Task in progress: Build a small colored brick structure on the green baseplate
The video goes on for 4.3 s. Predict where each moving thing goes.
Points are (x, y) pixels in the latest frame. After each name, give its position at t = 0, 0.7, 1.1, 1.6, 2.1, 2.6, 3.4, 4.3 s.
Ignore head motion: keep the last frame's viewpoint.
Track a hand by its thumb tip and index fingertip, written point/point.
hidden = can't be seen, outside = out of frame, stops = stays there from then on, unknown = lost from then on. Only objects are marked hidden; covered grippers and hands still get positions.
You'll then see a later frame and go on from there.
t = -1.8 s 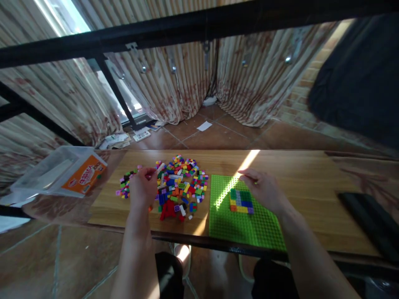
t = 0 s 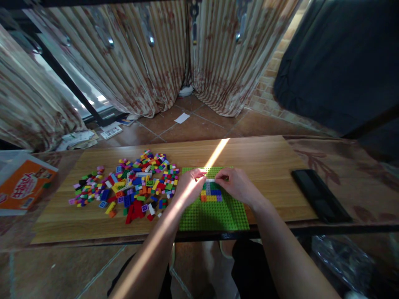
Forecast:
long white brick: hidden hidden hidden hidden hidden hidden (128, 183) (148, 179)
left hand: (206, 178)/(208, 174) (206, 180)/(207, 175) (206, 180)/(207, 176) (191, 170)/(193, 167) (133, 180)/(139, 177) (120, 201)/(129, 196) (128, 191)/(130, 189) (144, 179)/(150, 178)
right hand: (218, 179)/(215, 183) (216, 180)/(215, 183) (216, 181)/(215, 184) (219, 169)/(217, 171) (212, 170)/(212, 174) (200, 173)/(199, 176) (197, 176)/(197, 178) (202, 174)/(201, 177)

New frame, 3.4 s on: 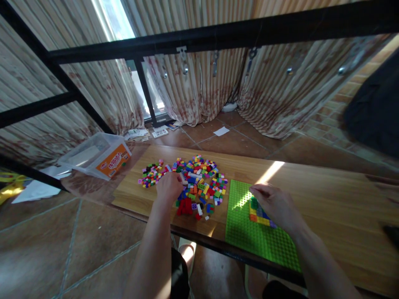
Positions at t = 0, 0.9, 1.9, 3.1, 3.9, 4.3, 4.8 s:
long white brick: (183, 178) (204, 179) (282, 189) (291, 188) (254, 191) (248, 192) (242, 193)
left hand: (181, 184)/(182, 184) (200, 178)/(203, 179) (278, 193)/(272, 198) unknown
right hand: (252, 190)/(248, 192) (258, 190)/(254, 192) (279, 189)/(274, 184) (283, 184)/(278, 177) (251, 188)/(247, 182) (247, 190)/(243, 183) (242, 191)/(238, 185)

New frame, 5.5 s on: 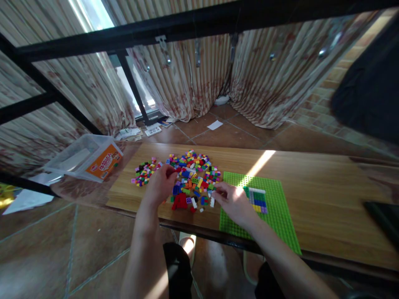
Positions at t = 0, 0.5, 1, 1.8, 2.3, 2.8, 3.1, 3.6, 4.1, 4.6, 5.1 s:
long red brick: (177, 170) (239, 183) (263, 188) (257, 191) (257, 191) (258, 194) stops
blue brick: hidden hidden hidden hidden hidden hidden hidden hidden hidden (185, 179) (192, 172)
left hand: (177, 174)/(177, 175) (238, 181)/(235, 192) (241, 181)/(240, 182) (252, 188)/(249, 187) (251, 189)/(249, 189) (246, 183)/(246, 184) (227, 168)/(229, 170) (179, 173)/(182, 171) (184, 180)/(186, 173) (185, 183)/(185, 178) (192, 178)/(194, 176)
right hand: (215, 193)/(212, 190) (239, 187)/(233, 185) (270, 191)/(267, 193) (262, 192)/(261, 192) (262, 190)/(261, 192) (265, 181)/(263, 186) (245, 180)/(244, 184) (221, 184)/(219, 188) (215, 184)/(214, 188) (210, 186)/(209, 189) (211, 183)/(209, 183)

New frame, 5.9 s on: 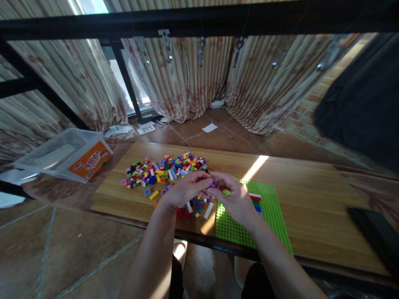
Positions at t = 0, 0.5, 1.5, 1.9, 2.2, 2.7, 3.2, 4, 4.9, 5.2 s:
blue brick: (211, 183) (216, 183) (209, 180) (203, 178) (202, 176) (225, 182) (253, 199) (249, 201) stops
small purple and blue brick piece: (214, 185) (219, 185) (225, 180) (211, 184) hidden hidden hidden hidden hidden hidden
left hand: (215, 181)/(215, 184) (217, 182)/(219, 181) (208, 183)/(214, 176) (205, 181)/(206, 174) (207, 183)/(204, 174) (233, 190)/(229, 179) (235, 194)/(237, 186) (244, 206)/(245, 191) (249, 210)/(245, 191) (251, 209)/(245, 190)
right hand: (210, 189)/(208, 178) (213, 189)/(212, 183) (225, 176)/(222, 173) (210, 190)/(207, 184) (211, 187)/(207, 181) (226, 180)/(223, 176) (254, 198)/(251, 197) (251, 197)/(245, 197) (251, 197)/(252, 202) (250, 193)/(254, 198)

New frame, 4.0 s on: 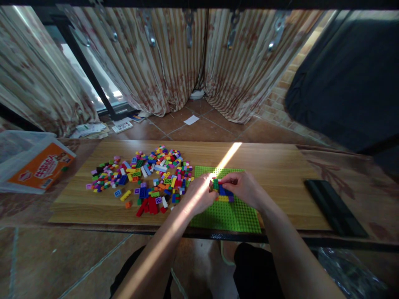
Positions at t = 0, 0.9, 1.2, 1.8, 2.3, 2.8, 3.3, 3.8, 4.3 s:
left hand: (217, 193)/(218, 179) (222, 197)/(218, 179) (223, 196)/(218, 179) (225, 193)/(218, 183) (224, 193)/(217, 186) (198, 169)/(197, 164) (168, 158)/(169, 155) (149, 156)/(151, 154) (133, 156)/(134, 154)
right hand: (223, 185)/(218, 185) (224, 185)/(225, 189) (222, 181)/(226, 184) (220, 182)/(227, 184) (220, 182)/(227, 182) (232, 164)/(232, 172) (192, 191)/(190, 193) (182, 200)/(180, 198) (159, 211)/(155, 211)

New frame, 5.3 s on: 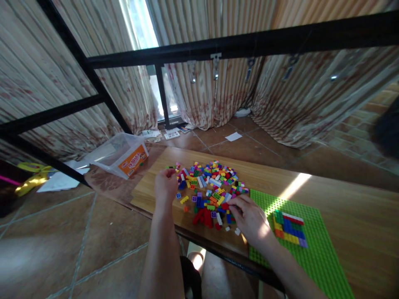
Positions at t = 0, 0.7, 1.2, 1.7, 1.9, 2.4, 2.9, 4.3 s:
blue brick: hidden (183, 177) (273, 206) (283, 217) (282, 223) (284, 226) (284, 228) (283, 230)
left hand: (177, 174)/(178, 172) (191, 180)/(189, 180) (274, 207)/(277, 207) (284, 216)/(285, 217) (278, 219)/(278, 223) (279, 224)/(277, 225) (282, 226)/(278, 227) (283, 227)/(278, 224)
right hand: (232, 206)/(227, 206) (255, 196)/(249, 196) (284, 216)/(280, 204) (284, 224)/(279, 215) (282, 229)/(278, 223) (285, 234)/(282, 228) (305, 216)/(300, 219) (286, 222)/(290, 229)

